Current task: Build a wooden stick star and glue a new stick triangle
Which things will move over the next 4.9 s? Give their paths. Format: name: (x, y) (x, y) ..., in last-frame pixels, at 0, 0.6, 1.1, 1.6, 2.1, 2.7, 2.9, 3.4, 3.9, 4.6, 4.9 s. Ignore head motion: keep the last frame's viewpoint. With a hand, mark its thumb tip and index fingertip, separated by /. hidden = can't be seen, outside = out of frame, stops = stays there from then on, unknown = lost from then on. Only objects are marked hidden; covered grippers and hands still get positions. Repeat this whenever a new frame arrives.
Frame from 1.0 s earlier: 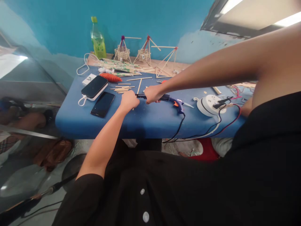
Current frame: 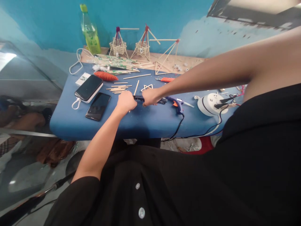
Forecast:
dark blue cutting pliers: (142, 99) (140, 98) (140, 103) (140, 104) (137, 79) (130, 91) (133, 92) (134, 86) (111, 45) (106, 41) (123, 45)
short wooden measuring stick: hidden (130, 105) (130, 111) (129, 109) (127, 104) (126, 104) (127, 105) (125, 102) (124, 111) (124, 110) (120, 104)
wooden stick: (136, 90) (134, 91) (134, 99) (131, 107) (127, 103) (126, 102) (127, 102) (126, 99) (127, 104) stops
left hand: (132, 104)/(131, 100) (130, 105)/(131, 107) (131, 109)/(132, 114) (131, 110)/(132, 114) (130, 105)/(130, 102) (128, 107)/(128, 110) (128, 107)/(128, 110) (123, 104)/(125, 105) (127, 110)/(129, 109) (127, 109)/(129, 109) (123, 104)/(124, 101)
right hand: (145, 107)/(150, 106) (141, 107)/(145, 104) (142, 110)/(148, 108) (143, 111)/(148, 108) (136, 90)/(141, 91) (127, 105)/(128, 102) (127, 106)/(128, 102) (127, 98)/(128, 97) (116, 57)/(115, 55) (111, 51)/(109, 50) (113, 67)/(116, 61)

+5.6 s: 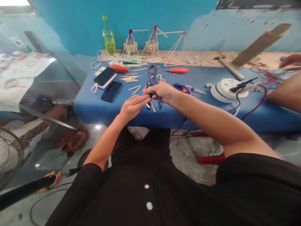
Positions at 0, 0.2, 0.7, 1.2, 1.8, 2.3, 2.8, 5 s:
short wooden measuring stick: (151, 105) (152, 110) (142, 94) (143, 94) (142, 95) (142, 95) (140, 90) (140, 88)
wooden stick: (153, 105) (154, 109) (141, 89) (144, 90) (143, 91) (142, 89) (142, 85) (141, 84)
left hand: (144, 103)/(151, 100) (147, 106)/(155, 104) (143, 95)/(144, 97) (144, 98)/(140, 104) (145, 96)/(145, 98) (144, 96)/(143, 98) (142, 92)/(142, 99) (140, 90)/(143, 93)
right hand: (140, 92)/(145, 90) (140, 97)/(145, 95) (150, 95)/(152, 91) (138, 94)/(145, 90) (139, 95)/(144, 91) (140, 91)/(143, 89) (157, 96)/(160, 91) (151, 70)/(157, 78)

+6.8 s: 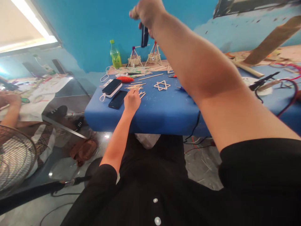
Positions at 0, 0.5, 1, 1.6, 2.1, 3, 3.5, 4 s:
dark blue cutting pliers: (144, 35) (153, 27) (223, 40) (160, 80) (162, 80) (162, 80) (163, 80) hidden
short wooden measuring stick: hidden hidden hidden (141, 93) (143, 90) (152, 95) (153, 97) (150, 96)
long wooden stick: (151, 77) (151, 77) (155, 72) (152, 83) (154, 86) (155, 86) (156, 85) (152, 83)
left hand: (137, 93)/(140, 91) (136, 82)/(139, 84) (149, 73)/(148, 73) (146, 97)/(151, 96) (145, 87)/(149, 89) (157, 96)/(156, 95) (160, 98)/(157, 99) (152, 95)/(153, 98)
right hand: (127, 18)/(130, 20) (140, 41)/(143, 39) (195, 58)/(199, 59) (150, 86)/(152, 86) (150, 87)/(154, 88) stops

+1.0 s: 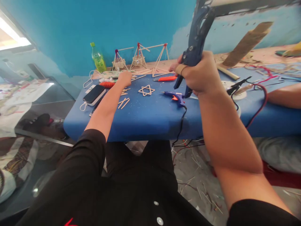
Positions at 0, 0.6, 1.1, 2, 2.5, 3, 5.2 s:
dark blue cutting pliers: (194, 51) (141, 88) (142, 88) (142, 88) (144, 88) hidden hidden
short wooden measuring stick: hidden (124, 100) (125, 99) (135, 103) (136, 105) (134, 104) (129, 95)
long wooden stick: (138, 78) (132, 92) (134, 95) (136, 94) (137, 93) (134, 90) (138, 92)
left hand: (133, 78)/(132, 79) (130, 105)/(135, 103) (126, 96)/(132, 97) (139, 104)/(140, 102) (142, 106)/(140, 106) (136, 103)/(137, 105) (131, 95)/(132, 96)
right hand: (170, 68)/(174, 69) (131, 95)/(133, 95) (131, 96)/(136, 96) stops

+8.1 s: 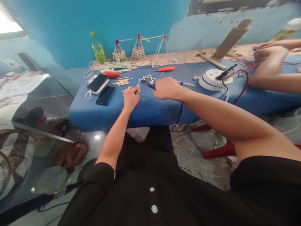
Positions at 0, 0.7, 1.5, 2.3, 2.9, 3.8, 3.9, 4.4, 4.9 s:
dark blue cutting pliers: hidden (143, 84) (146, 69) (174, 78) (175, 81) stops

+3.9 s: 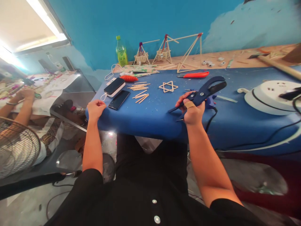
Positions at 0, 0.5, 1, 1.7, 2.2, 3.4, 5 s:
dark blue cutting pliers: (199, 96) (199, 96) (200, 95) (196, 96) (179, 117) (190, 121) (122, 77)
left hand: (104, 105)/(103, 103) (76, 91)/(72, 88) unknown
right hand: (182, 99)/(185, 97) (181, 99)/(184, 97) (180, 98)/(184, 97) (183, 98)/(183, 95) (171, 118)/(168, 103) (174, 112)/(172, 120) (140, 103)/(140, 105)

